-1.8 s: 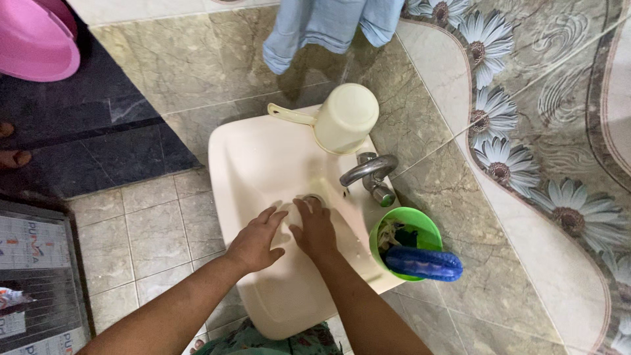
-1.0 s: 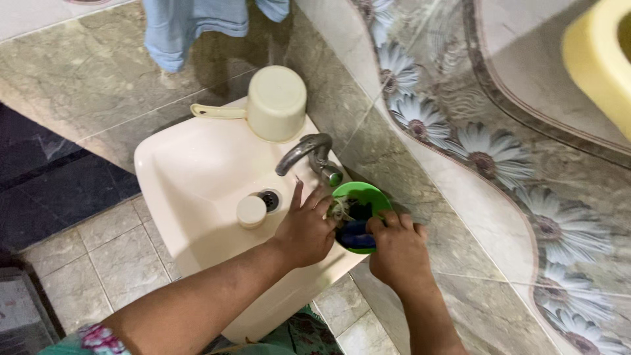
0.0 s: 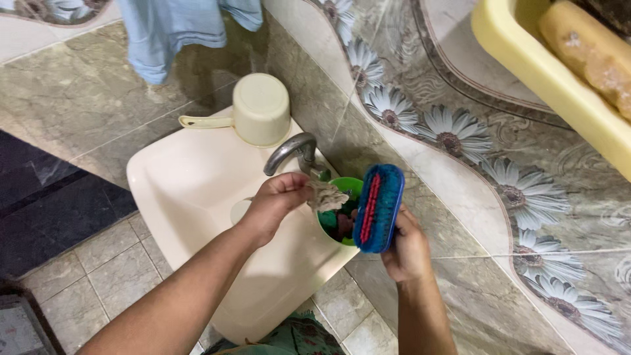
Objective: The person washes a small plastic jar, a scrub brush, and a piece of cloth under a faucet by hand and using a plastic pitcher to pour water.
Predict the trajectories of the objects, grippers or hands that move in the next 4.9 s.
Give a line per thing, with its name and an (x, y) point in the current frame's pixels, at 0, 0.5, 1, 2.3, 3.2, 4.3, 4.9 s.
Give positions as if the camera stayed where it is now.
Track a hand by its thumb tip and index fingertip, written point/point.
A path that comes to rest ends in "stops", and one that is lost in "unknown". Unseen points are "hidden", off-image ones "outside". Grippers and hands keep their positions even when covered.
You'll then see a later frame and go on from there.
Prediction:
blue scrub brush: (378, 208) (280, 233) (177, 272) (230, 289) (293, 228) (287, 229) (273, 243)
beige patterned cloth: (326, 195) (241, 230) (147, 282) (182, 270) (261, 227) (257, 214) (243, 227)
left hand: (307, 192)/(312, 184) (221, 226)/(235, 213) (134, 291)/(152, 265) (175, 269)/(185, 262) (249, 238)/(260, 216) (243, 234)/(253, 210) (220, 230)/(234, 211)
right hand: (388, 211)/(375, 198) (296, 221)/(274, 218) (203, 256)/(179, 260) (253, 264)/(228, 258) (302, 223)/(294, 217) (295, 220)/(275, 212) (288, 225)/(266, 220)

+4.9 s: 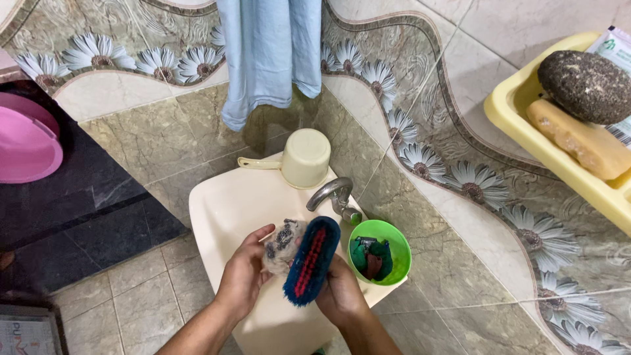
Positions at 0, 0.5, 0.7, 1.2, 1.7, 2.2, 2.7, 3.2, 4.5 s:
blue scrub brush: (312, 260) (313, 249) (296, 252) (292, 270) (279, 277) (271, 281) (270, 283) (227, 300) (186, 321)
beige patterned cloth: (282, 247) (267, 232) (267, 221) (291, 239) (277, 242) (273, 249) (270, 248) (231, 263) (194, 289)
maroon scouring pad: (373, 265) (373, 265) (373, 265) (373, 265) (366, 264) (387, 248) (317, 257) (249, 271) (224, 283)
left hand: (262, 247)/(275, 232) (264, 236)/(270, 234) (263, 230)/(276, 223) (277, 241)/(294, 237) (266, 243)/(283, 244) (260, 250)/(274, 251) (263, 252)/(272, 260) (230, 277)/(236, 273) (177, 298)/(196, 289)
right hand: (322, 248)/(303, 242) (326, 241)/(309, 237) (312, 241)/(294, 236) (304, 251)/(297, 238) (364, 262)/(370, 261) (392, 247)/(389, 238) (327, 254)/(329, 250) (240, 280)/(246, 270) (227, 300)/(214, 273)

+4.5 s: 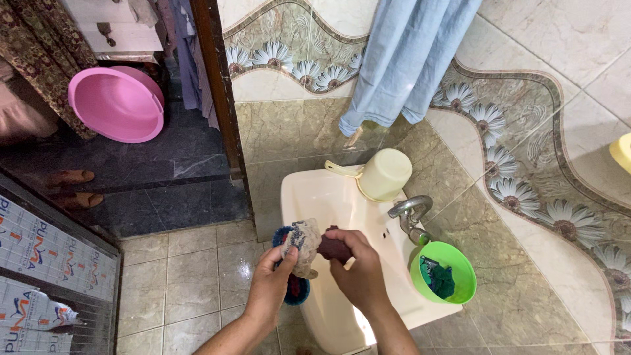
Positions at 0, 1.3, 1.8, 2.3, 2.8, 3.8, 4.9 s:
blue scrub brush: (292, 270) (298, 269) (301, 288) (297, 288) (292, 275) (317, 254) (297, 258)
beige patterned cloth: (303, 247) (311, 248) (313, 254) (298, 259) (285, 250) (315, 226) (285, 243)
maroon scouring pad: (333, 248) (331, 258) (332, 260) (321, 261) (309, 247) (333, 224) (304, 235)
left hand: (292, 249)/(302, 248) (299, 252)/(309, 256) (302, 254)/(314, 268) (305, 253)/(312, 255) (300, 234)/(304, 232) (333, 203)/(332, 206) (291, 223)/(293, 219)
right hand: (333, 262)/(330, 236) (306, 259)/(320, 231) (322, 247)/(333, 244) (309, 267)/(319, 230) (341, 228)/(343, 216) (372, 200)/(369, 196) (304, 233)/(304, 228)

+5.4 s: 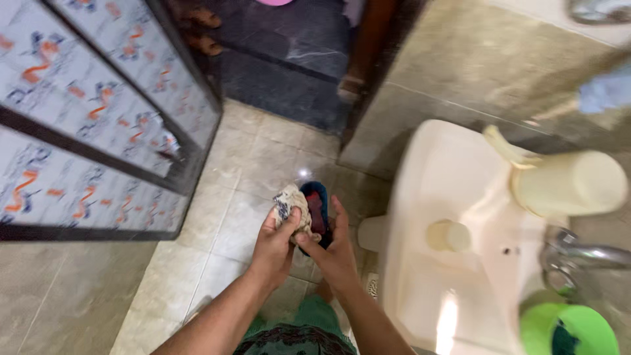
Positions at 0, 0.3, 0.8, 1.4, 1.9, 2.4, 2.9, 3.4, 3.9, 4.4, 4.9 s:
blue scrub brush: (315, 214) (250, 235) (205, 261) (195, 261) (177, 261) (180, 256) (180, 256) hidden hidden hidden hidden
beige patterned cloth: (292, 210) (222, 244) (187, 277) (170, 279) (150, 282) (163, 270) (163, 270) hidden hidden hidden hidden
maroon scouring pad: (314, 210) (242, 233) (198, 265) (183, 265) (155, 269) (162, 264) (162, 264) hidden hidden hidden hidden
cream plastic pitcher with handle: (566, 184) (566, 184) (566, 184) (566, 184) (566, 184) (566, 184) (566, 184) (566, 184) (555, 184) (537, 193) outside
left hand: (295, 210)/(301, 200) (206, 243)/(211, 239) (170, 284)/(170, 281) (152, 289)/(151, 288) (152, 298)/(145, 288) (160, 300)/(147, 303) (308, 207)/(306, 193) (481, 216)/(473, 209) (473, 223)/(471, 212) (478, 243)/(503, 190) outside/(442, 354)
right hand: (299, 235)/(331, 198) (209, 254)/(233, 224) (159, 284)/(185, 257) (146, 291)/(171, 262) (151, 286)/(158, 259) (223, 277)/(225, 268) (350, 213)/(345, 207) (503, 218)/(497, 212) (517, 212)/(509, 206) (525, 234)/(515, 239) outside

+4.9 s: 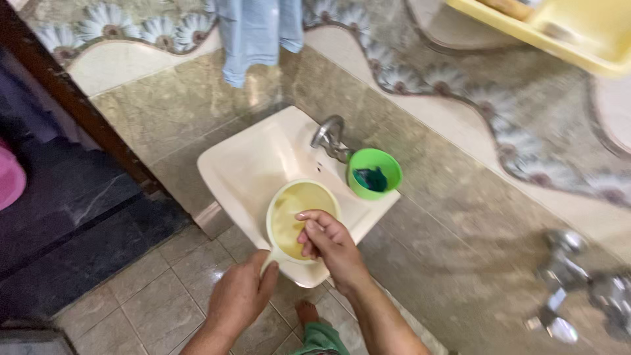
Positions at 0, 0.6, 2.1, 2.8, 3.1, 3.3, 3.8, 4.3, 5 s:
cream plastic pitcher with handle: (302, 219) (439, 324) (509, 327) (478, 313) (458, 316) (480, 323) (477, 291) (544, 306) (524, 294)
left hand: (276, 265)/(270, 259) (403, 336)/(391, 334) (481, 346)/(467, 341) (447, 338)/(436, 328) (423, 353)/(416, 331) outside/(434, 349) (440, 346)/(431, 320) outside/(481, 345) outside/(465, 335)
right hand: (308, 222)/(297, 219) (532, 307)/(566, 305) (518, 306)/(510, 300) (511, 273)/(520, 275) (492, 311)/(485, 314) (435, 326)/(435, 329) (490, 299)/(493, 315) (490, 310)/(480, 306) (459, 309)/(456, 308)

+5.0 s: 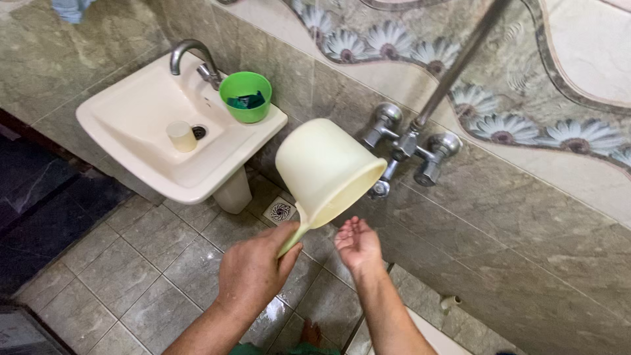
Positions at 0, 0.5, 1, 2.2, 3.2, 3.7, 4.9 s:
cream plastic pitcher with handle: (328, 172) (210, 174) outside outside outside outside outside
left hand: (302, 249)/(299, 226) (191, 258)/(195, 241) outside outside outside outside outside
right hand: (359, 220)/(354, 219) (272, 210)/(272, 209) (122, 252)/(117, 258) outside outside outside outside

